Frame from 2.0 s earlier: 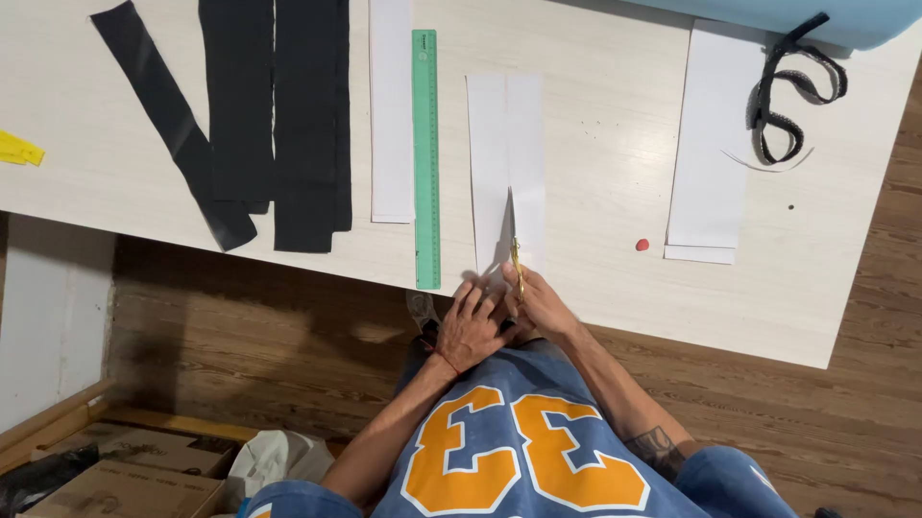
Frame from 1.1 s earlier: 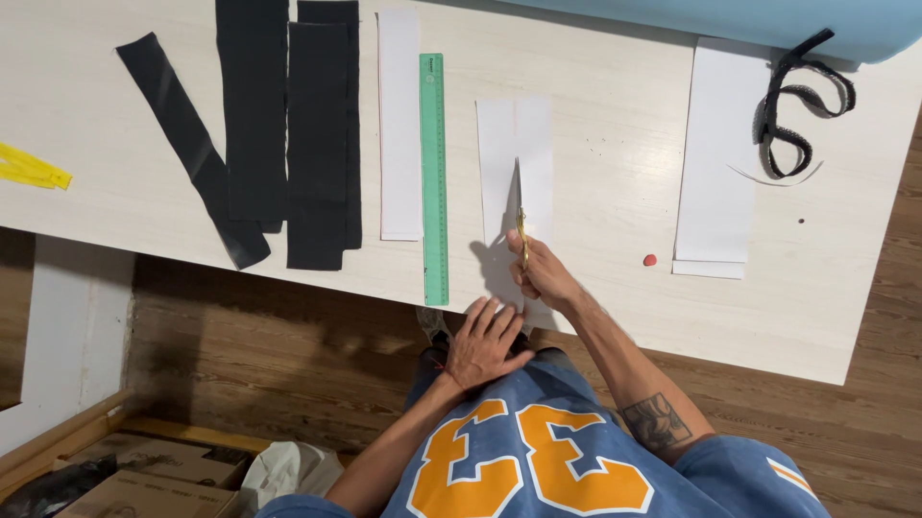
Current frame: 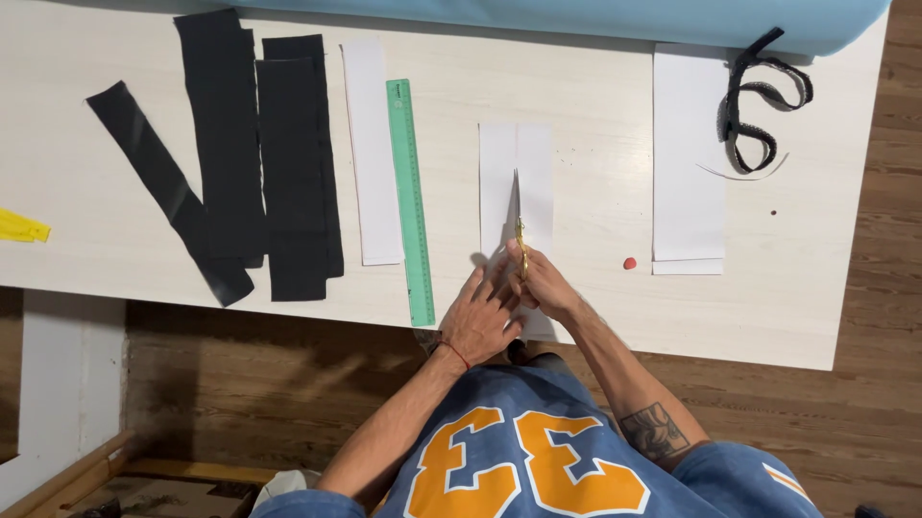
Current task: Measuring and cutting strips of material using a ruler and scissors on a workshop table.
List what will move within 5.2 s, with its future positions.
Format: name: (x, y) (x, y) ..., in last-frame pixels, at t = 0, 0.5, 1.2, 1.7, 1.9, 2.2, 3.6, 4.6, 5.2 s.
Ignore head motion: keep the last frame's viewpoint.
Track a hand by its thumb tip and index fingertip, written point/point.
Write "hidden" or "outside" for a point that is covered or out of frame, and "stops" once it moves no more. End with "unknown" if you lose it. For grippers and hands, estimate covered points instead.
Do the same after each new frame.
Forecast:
gold-handled scissors: (520, 230) (522, 206) (522, 176) (560, 132) (621, 125) (624, 135) stops
narrow white strip: (497, 223) (497, 224) (497, 227) (500, 229) (499, 230) (482, 242) (516, 261) (390, 161) (389, 162)
narrow white strip: (537, 227) (537, 227) (537, 227) (537, 227) (537, 227) (537, 227) (553, 274) (352, 150) (344, 147)
left hand: (532, 320)/(512, 303) (531, 315)/(525, 287) (531, 315)/(529, 282) (531, 317)/(533, 277) (537, 337)/(521, 273) (499, 326)/(489, 292) (502, 301)/(502, 302) (388, 235)/(370, 190) (398, 269)/(392, 233)
right hand: (507, 236)/(508, 261) (510, 210)/(508, 237) (510, 181)/(511, 210) (549, 145)/(542, 168) (589, 164)/(597, 166) (635, 173)/(647, 164) (524, 177)/(521, 132) (384, 104)/(402, 81) (391, 73)/(356, 47)

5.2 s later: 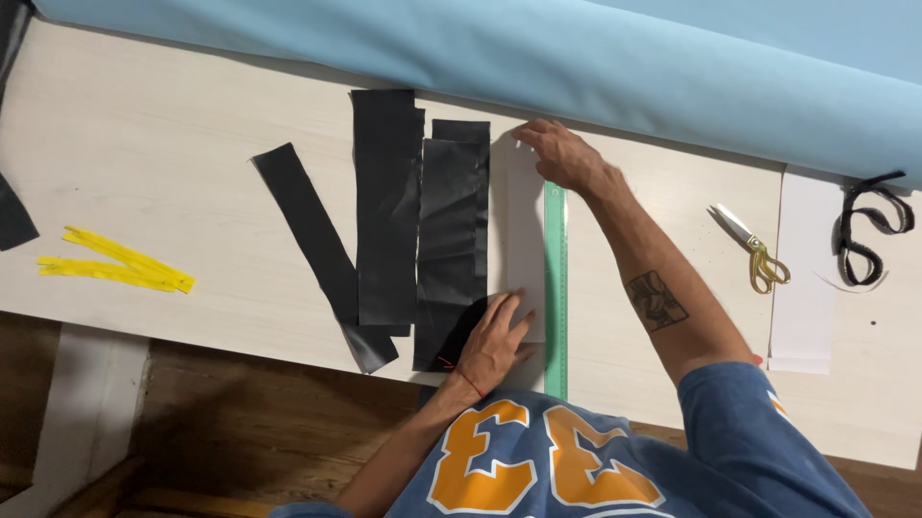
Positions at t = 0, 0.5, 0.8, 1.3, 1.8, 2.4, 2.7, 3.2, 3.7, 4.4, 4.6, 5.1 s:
gold-handled scissors: (753, 246) (753, 246) (753, 246) (753, 246) (753, 246) (753, 246) (753, 246) (711, 249) (751, 279) (751, 279) (740, 283) (803, 309)
green ruler: (555, 281) (555, 281) (555, 281) (555, 281) (555, 281) (555, 281) (555, 281) (555, 281) (555, 281) (555, 281) (566, 276) (576, 288)
wide white sheet: (807, 265) (807, 265) (807, 265) (807, 265) (807, 265) (807, 265) (807, 265) (806, 251) (694, 320) (660, 316) stops
left hand: (533, 348)/(533, 313) (532, 343)/(533, 315) (535, 341)/(534, 319) (530, 342)/(532, 319) (530, 350)/(534, 301) (729, 336)/(737, 321) (746, 296)/(783, 256) (694, 298)/(715, 283) (687, 305)/(673, 242) (580, 372)/(550, 353) (563, 370)/(541, 346) (576, 370)/(561, 364)
right hand: (543, 163)/(513, 136) (543, 170)/(516, 130) (549, 159)/(514, 139) (556, 262)/(548, 201) (567, 289)/(571, 218) (793, 347)/(801, 331) (801, 358)/(802, 334) (815, 329)/(813, 321) (691, 390)/(684, 377) (710, 305)/(715, 305) (712, 299)/(731, 295) (785, 319)/(793, 301)

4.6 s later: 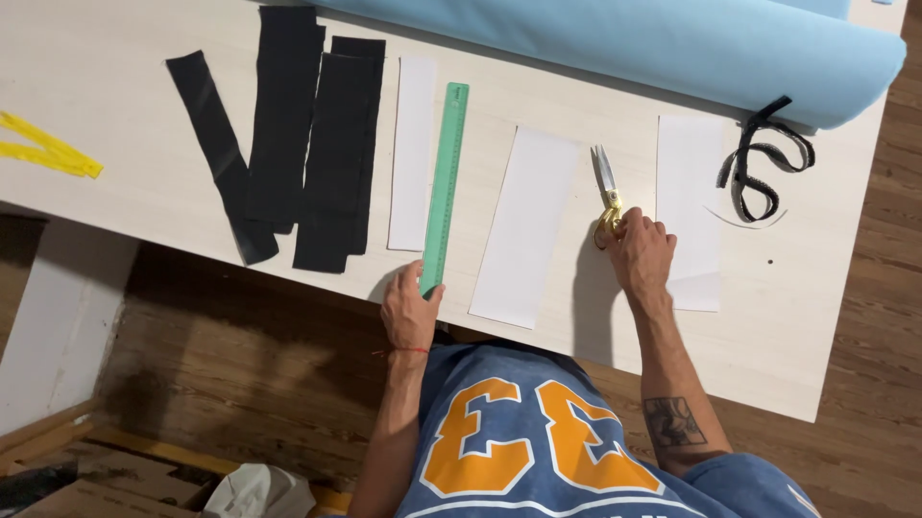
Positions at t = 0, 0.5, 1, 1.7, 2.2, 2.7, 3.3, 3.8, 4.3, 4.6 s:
gold-handled scissors: (609, 201) (667, 227) (760, 267) stops
green ruler: (444, 190) (452, 201) (529, 234) (617, 189) (569, 207) (574, 194) (577, 187) stops
wide white sheet: (526, 227) (526, 227) (526, 227) (528, 222) (488, 223) stops
left hand: (444, 289)/(422, 262) (452, 287)/(442, 284) (589, 344)/(578, 330) (535, 284)/(533, 244) (520, 238)/(511, 195) (524, 227)/(521, 180) (521, 215)/(519, 178) stops
right hand: (604, 234)/(620, 229) (657, 242)/(673, 230) (741, 285)/(766, 279) (630, 274)/(649, 249) (589, 230)/(594, 201) (594, 222)/(599, 192) (600, 211)/(600, 181) (603, 211)/(608, 184) (691, 265)/(693, 254) (636, 297)/(637, 286)

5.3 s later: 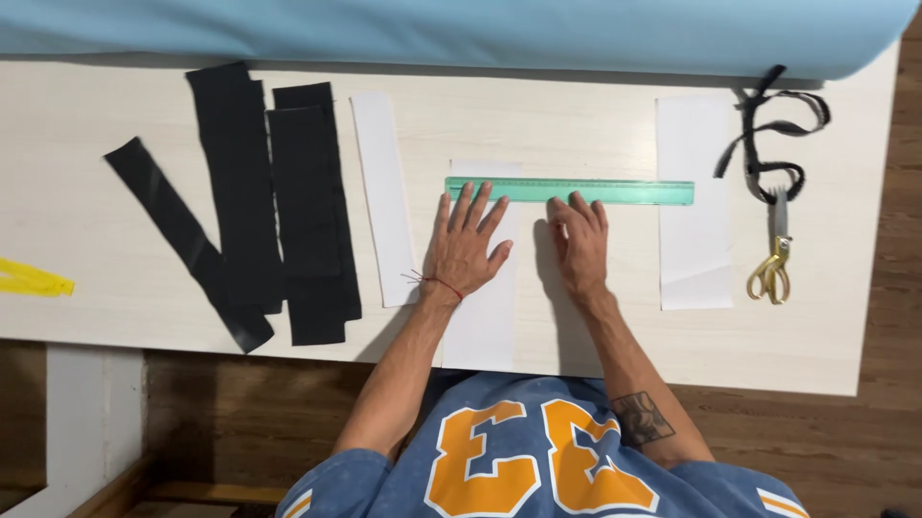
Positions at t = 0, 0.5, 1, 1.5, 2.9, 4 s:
right hand: (549, 220)/(550, 220) (553, 220)/(555, 216) (555, 219)/(557, 214) (496, 165)/(500, 149) (491, 154)/(493, 149) (535, 185)/(532, 184)

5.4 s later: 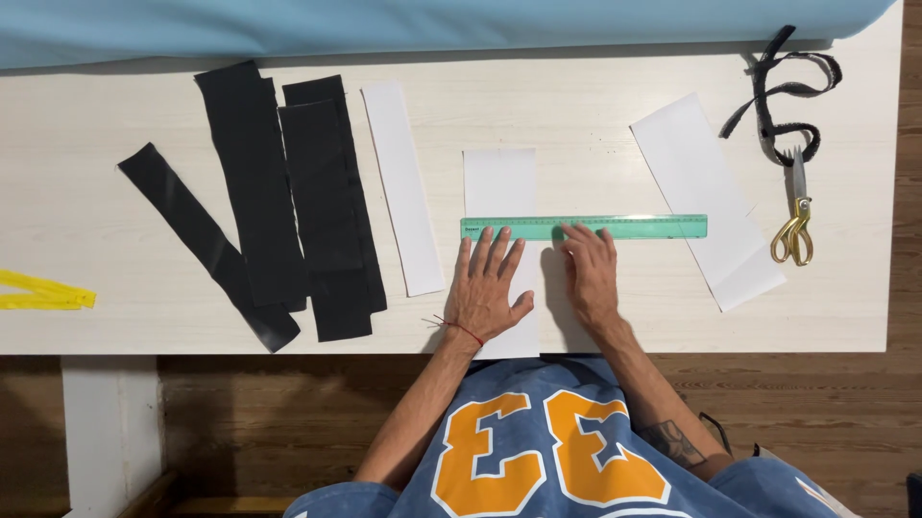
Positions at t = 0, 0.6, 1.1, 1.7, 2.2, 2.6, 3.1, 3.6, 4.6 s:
green ruler: (583, 227) (586, 226) (581, 229) (579, 229) (578, 230) (580, 226) (579, 266) (589, 284) (589, 290)
left hand: (531, 294)/(523, 239) (530, 297)/(514, 256) (530, 297)/(521, 242) (533, 295)/(523, 240) (533, 297)/(524, 240) (538, 308)/(534, 270) (533, 327)/(532, 293) stops
right hand: (564, 252)/(561, 249) (507, 213)/(513, 206) (507, 211)/(510, 204) (509, 210)/(514, 203) (512, 202)/(518, 195) (560, 236)/(557, 236) (554, 293)/(553, 291) (561, 312)/(561, 309) (559, 314)/(560, 312)

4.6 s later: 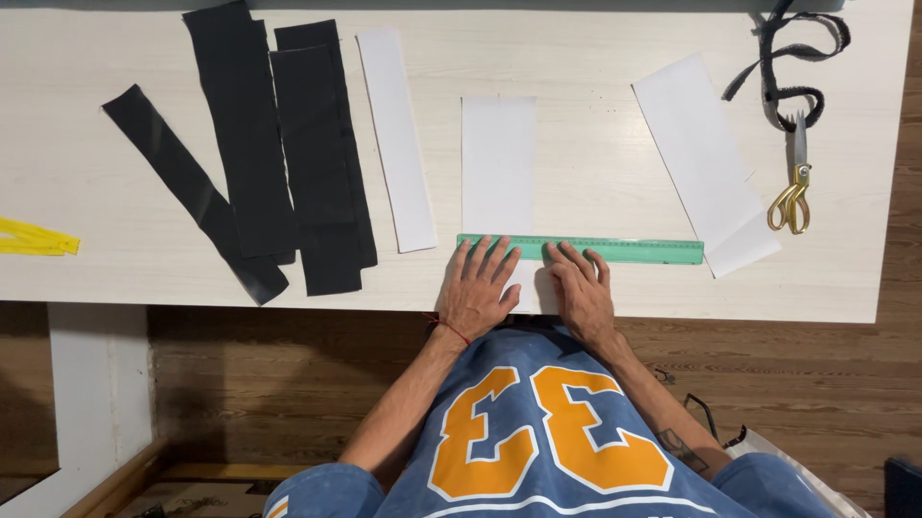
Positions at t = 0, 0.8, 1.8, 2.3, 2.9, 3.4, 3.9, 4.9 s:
green ruler: (581, 249) (580, 247) (583, 249) (583, 202) (587, 222) (585, 247) stops
small red chalk: hidden (498, 228) hidden hidden (518, 146) (515, 140) (516, 140) (506, 212)
wide white sheet: (498, 206) (498, 206) (498, 206) (501, 157) (503, 147) stops
left hand: (520, 283)/(521, 247) (516, 285)/(502, 272) (518, 288)/(499, 280) (521, 239)/(523, 202) (525, 262)/(525, 229) (532, 289)/(524, 250) (532, 289)/(522, 252) (524, 291)/(511, 268)
right hand: (550, 273)/(551, 272) (500, 233)/(501, 228) (506, 233)/(506, 227) (570, 196)/(576, 189) (522, 162)/(525, 162) (526, 158)/(526, 161) (529, 156)/(529, 160) (505, 218)/(506, 209)

